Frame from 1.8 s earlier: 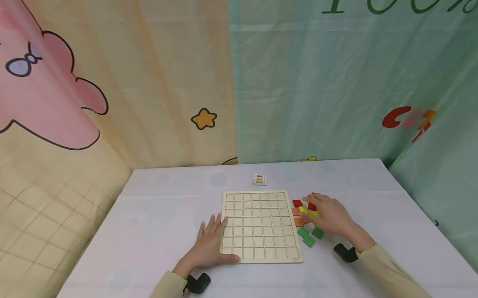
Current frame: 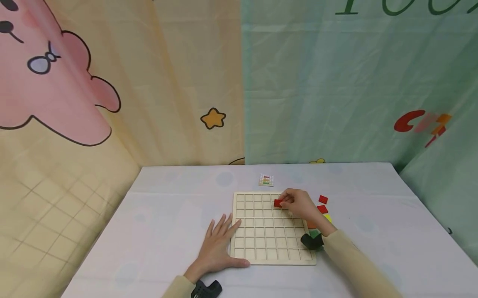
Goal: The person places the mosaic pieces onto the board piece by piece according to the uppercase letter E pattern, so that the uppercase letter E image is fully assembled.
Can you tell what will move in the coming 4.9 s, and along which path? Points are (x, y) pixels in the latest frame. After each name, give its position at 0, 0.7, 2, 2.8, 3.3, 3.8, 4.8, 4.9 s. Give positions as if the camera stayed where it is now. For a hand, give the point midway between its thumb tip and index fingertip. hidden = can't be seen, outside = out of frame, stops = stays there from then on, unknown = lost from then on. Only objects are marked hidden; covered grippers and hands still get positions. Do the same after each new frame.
red square tile: (278, 203) (259, 205) stops
red square tile: (323, 199) (323, 199) hidden (324, 199) (321, 198) (287, 199) (267, 205) (267, 205)
right hand: (279, 204) (259, 205) (319, 199) (327, 203) (323, 201) (288, 202) (267, 205) (267, 205)

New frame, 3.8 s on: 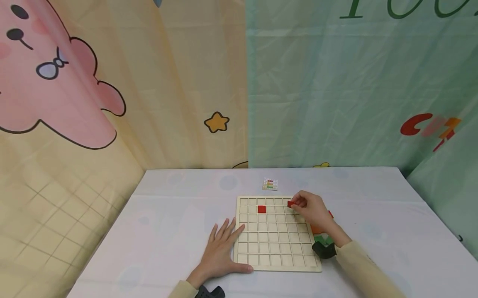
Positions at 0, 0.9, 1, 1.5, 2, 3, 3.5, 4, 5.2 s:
red square tile: (291, 204) (271, 209) stops
red square tile: (330, 214) (330, 214) (330, 214) (330, 214) (330, 214) (327, 214) (326, 207) (310, 205) (280, 210)
right hand: (292, 207) (271, 209) (271, 209) (271, 210) (279, 216) (329, 217) (325, 213) (306, 208) (282, 213)

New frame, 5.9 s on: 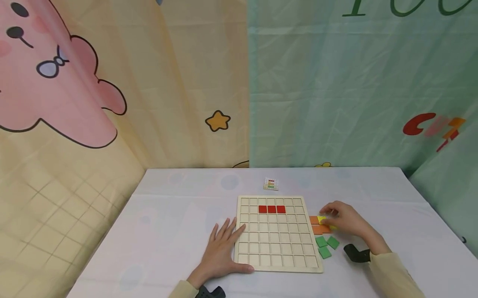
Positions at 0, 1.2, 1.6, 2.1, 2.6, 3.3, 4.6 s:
yellow square tile: (322, 219) (323, 217) (322, 215) (279, 216) (263, 216) stops
right hand: (320, 220) (321, 220) (319, 217) (278, 218) (263, 217) (268, 223) (312, 219)

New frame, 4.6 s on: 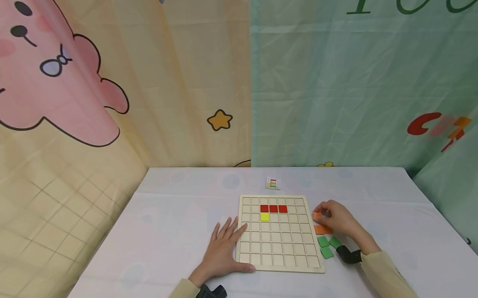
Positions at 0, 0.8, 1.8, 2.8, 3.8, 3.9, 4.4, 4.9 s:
orange square tile: (317, 217) (301, 215) (266, 226) stops
right hand: (314, 219) (296, 219) (263, 227) (278, 237) (315, 226) stops

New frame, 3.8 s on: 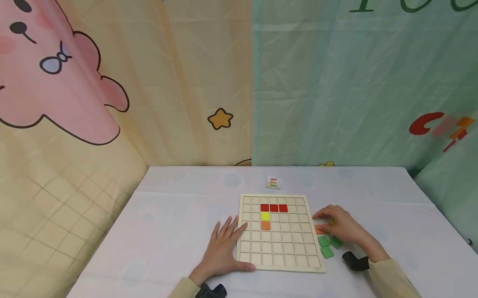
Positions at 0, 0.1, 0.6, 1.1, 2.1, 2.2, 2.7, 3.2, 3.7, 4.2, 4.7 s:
orange square tile: (319, 229) (319, 229) (319, 227) (319, 223) (321, 219) (321, 219) (316, 211) (285, 215) (275, 219) (276, 225) (276, 226)
right hand: (315, 225) (315, 224) (316, 223) (316, 224) (318, 222) (318, 222) (310, 214) (282, 219) (272, 222) (274, 227) (276, 227)

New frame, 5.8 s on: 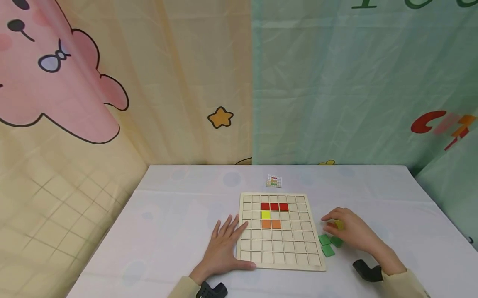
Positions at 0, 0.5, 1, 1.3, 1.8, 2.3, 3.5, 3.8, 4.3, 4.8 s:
orange square tile: hidden (331, 225) (328, 221) (329, 222) (312, 216) (287, 223) stops
right hand: (322, 227) (330, 228) (327, 224) (328, 224) (308, 219) (285, 226) (289, 232) (290, 232) (320, 228) (339, 230)

